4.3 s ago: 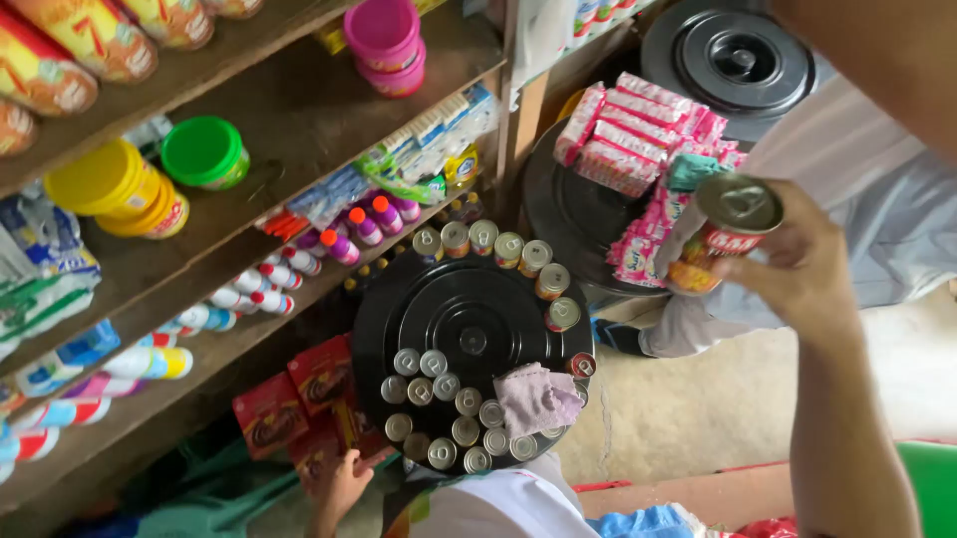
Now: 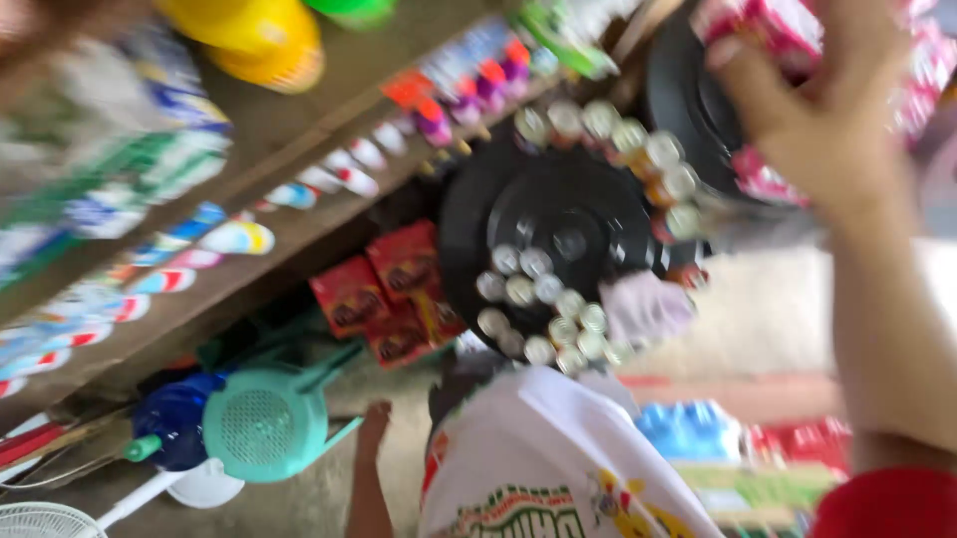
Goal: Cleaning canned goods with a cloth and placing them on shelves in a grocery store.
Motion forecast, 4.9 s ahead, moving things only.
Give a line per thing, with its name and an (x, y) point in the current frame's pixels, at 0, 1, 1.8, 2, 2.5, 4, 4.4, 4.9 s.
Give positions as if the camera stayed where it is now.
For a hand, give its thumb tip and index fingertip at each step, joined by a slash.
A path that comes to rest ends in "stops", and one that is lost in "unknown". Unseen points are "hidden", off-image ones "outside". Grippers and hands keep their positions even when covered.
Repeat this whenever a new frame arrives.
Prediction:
pale lilac cloth: (648, 309) (646, 293) (746, 286) (692, 271) (685, 231) (705, 265) (688, 250) (681, 221)
yellow and white labeled can: (534, 265) (622, 267) (699, 265) (804, 305) (748, 306) (818, 286) (833, 283) (854, 278)
left hand: (390, 412)/(388, 400) (556, 272)/(549, 264) (598, 259)/(586, 233) (652, 274)/(635, 226) (619, 243)/(646, 232) (646, 235)/(662, 212) (656, 249)/(663, 201) (643, 241)/(649, 195)
right hand: (735, 89)/(747, 52) (653, 327)/(636, 291) (774, 277)/(742, 256) (695, 263)/(668, 248) (654, 278)/(663, 233) (678, 284)/(715, 248) (683, 292)/(667, 248) (673, 264)/(656, 225)

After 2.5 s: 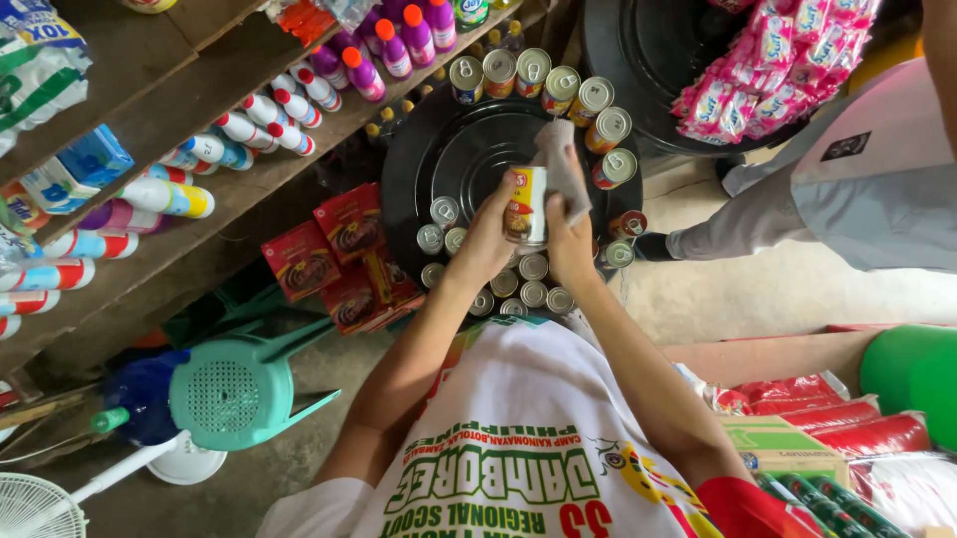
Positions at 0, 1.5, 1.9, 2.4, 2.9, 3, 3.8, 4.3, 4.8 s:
pale lilac cloth: (562, 164) (566, 193) (562, 182) (553, 152) (648, 136) (579, 176) (603, 192) (609, 187) (571, 218)
yellow and white labeled can: (525, 205) (559, 168) (567, 161) (577, 151) (589, 141) (594, 143) (629, 158) (609, 182) (575, 185)
left hand: (511, 184)/(544, 174) (527, 171)/(552, 151) (544, 188)/(540, 134) (534, 181)/(527, 128) (558, 186)/(535, 130) (556, 191)/(540, 131) (555, 204)/(550, 151) (537, 174)/(555, 174) (521, 169)/(568, 176)
right hand: (542, 218)/(546, 170) (551, 218)/(573, 174) (566, 230)/(544, 182) (556, 201)/(533, 160) (624, 177)/(641, 132) (579, 212)/(575, 171) (591, 231)/(588, 188) (621, 217)/(628, 175) (560, 246)/(575, 199)

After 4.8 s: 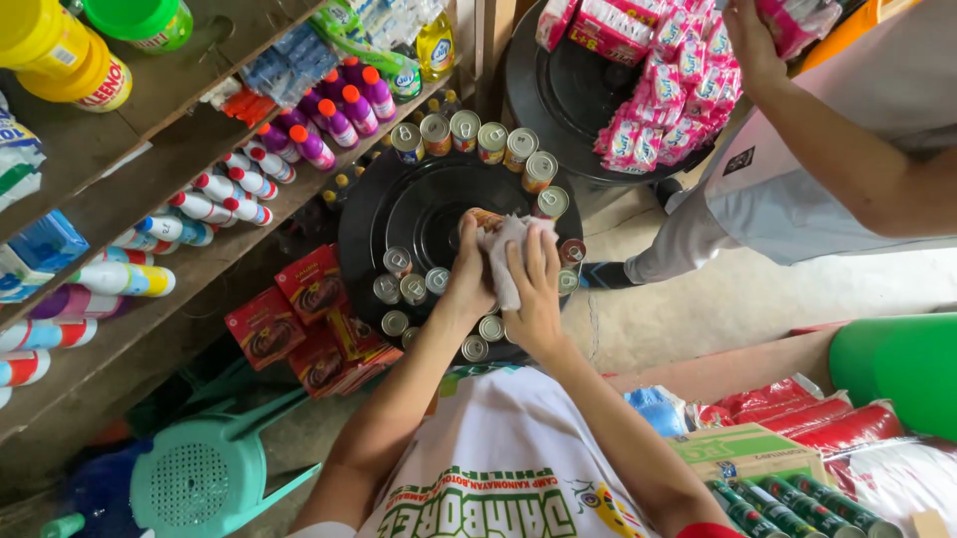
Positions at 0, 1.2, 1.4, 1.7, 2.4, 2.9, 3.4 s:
pale lilac cloth: (513, 254) (538, 249) (538, 241) (545, 233) (551, 220) (517, 316) (523, 327)
yellow and white labeled can: (484, 227) (500, 206) (496, 200) (499, 195) (501, 173) (509, 185) (520, 236)
left hand: (466, 214)/(510, 216) (482, 193)/(507, 194) (478, 187)/(510, 190) (475, 182)/(515, 183) (474, 165)/(504, 153) (471, 167)/(508, 149) (494, 218)/(518, 197)
right hand: (509, 281)/(514, 236) (535, 262)/(533, 223) (536, 262)/(535, 219) (545, 247)/(535, 204) (555, 221)/(555, 195) (490, 348)/(486, 320) (535, 273)/(520, 248)

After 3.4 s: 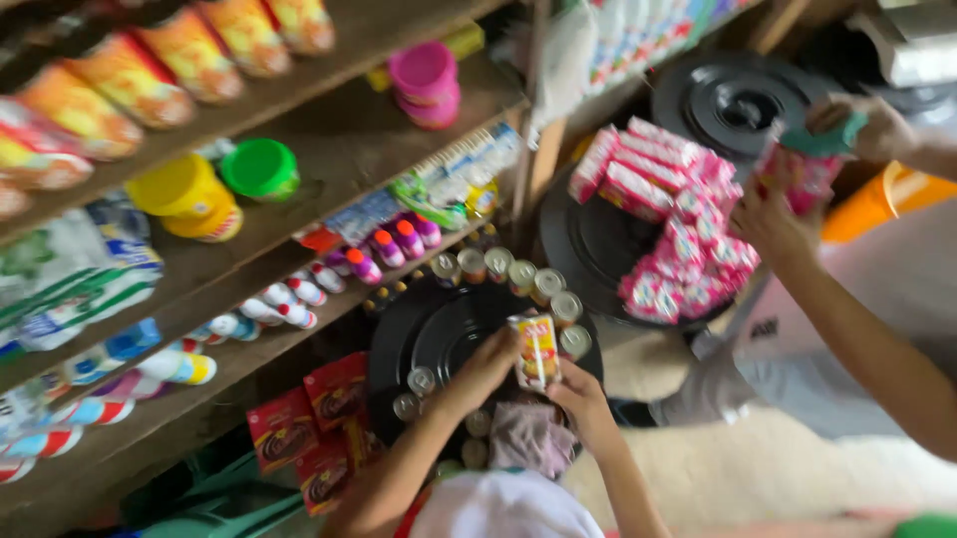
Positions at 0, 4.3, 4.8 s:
pale lilac cloth: (531, 438) (531, 438) (505, 425)
right hand: (546, 387)/(535, 361) (483, 465)/(485, 449) (494, 468)/(499, 431)

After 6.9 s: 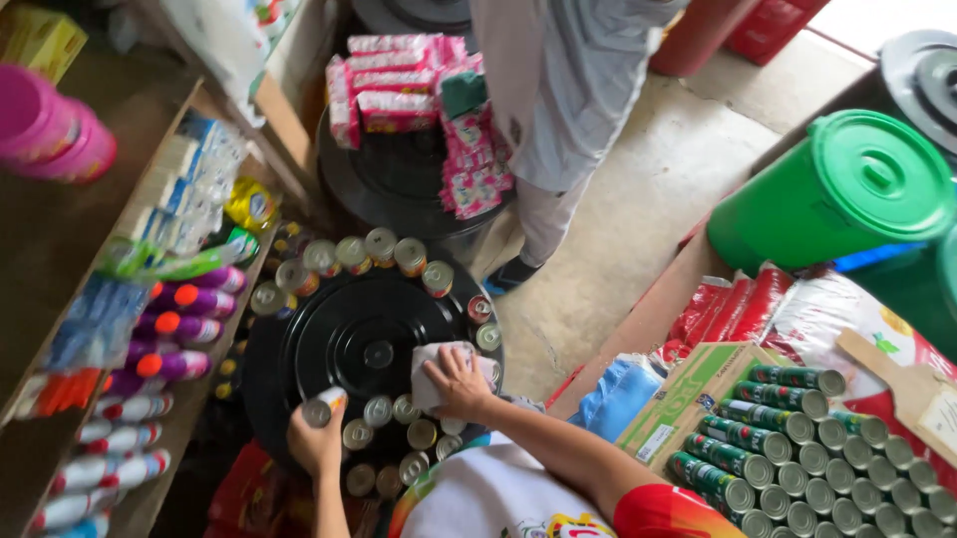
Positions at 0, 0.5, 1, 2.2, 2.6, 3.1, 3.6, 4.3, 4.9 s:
pale lilac cloth: (446, 374) (431, 351) (361, 344) (430, 342) (620, 235) (643, 193) (409, 359) (359, 414) (367, 398)
yellow and white labeled can: (325, 407) (339, 378) (327, 346) (407, 353) (360, 404) (366, 426) (410, 396) hidden hidden
left hand: (342, 403)/(306, 405) (342, 388)/(315, 379) (326, 352)/(337, 326) (384, 344)/(409, 331) (337, 395)/(363, 381) (344, 410)/(368, 402) (374, 388)/(410, 372) (354, 402)/(380, 376) (357, 389)/(378, 360)
right hand: (437, 419)/(423, 363) (433, 353)/(427, 339) (377, 381)/(347, 341) (463, 366)/(425, 338) (612, 209)/(631, 169) (612, 172)/(612, 166) (415, 380)/(405, 337) (375, 458)/(350, 393) (398, 434)/(343, 399)

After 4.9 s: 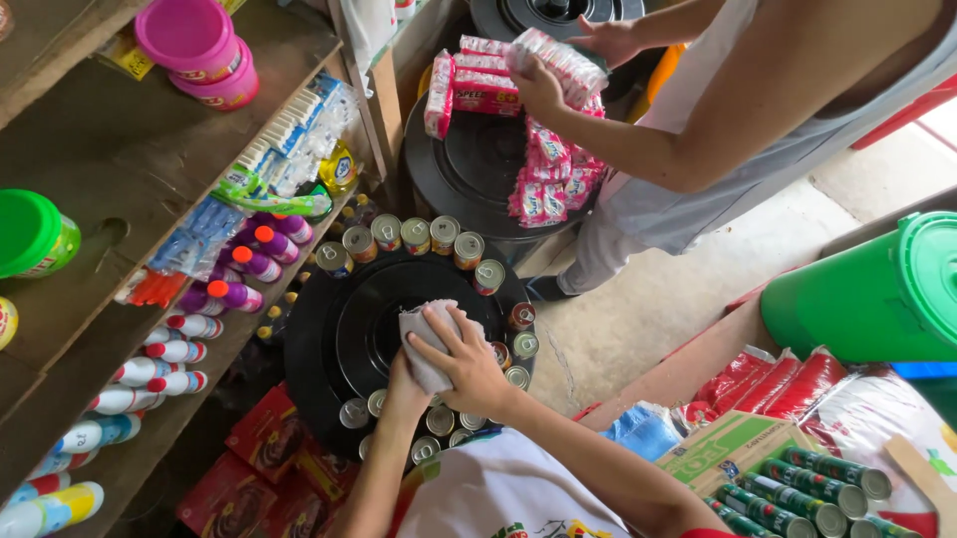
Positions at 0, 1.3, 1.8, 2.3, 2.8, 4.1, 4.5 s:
pale lilac cloth: (429, 344) (450, 325) (454, 318) (459, 307) (443, 303) (435, 323) (450, 322)
left hand: (413, 335)/(437, 315) (425, 326)/(450, 312) (437, 320)/(456, 301) (421, 305)/(461, 288) (443, 327)/(439, 300) (455, 324)/(442, 298) (452, 328)/(425, 289)
right hand: (447, 386)/(411, 337) (456, 367)/(441, 306) (462, 363)/(442, 306) (463, 347)/(448, 292) (450, 331)/(431, 296) (444, 335)/(423, 312) (463, 345)/(437, 317)

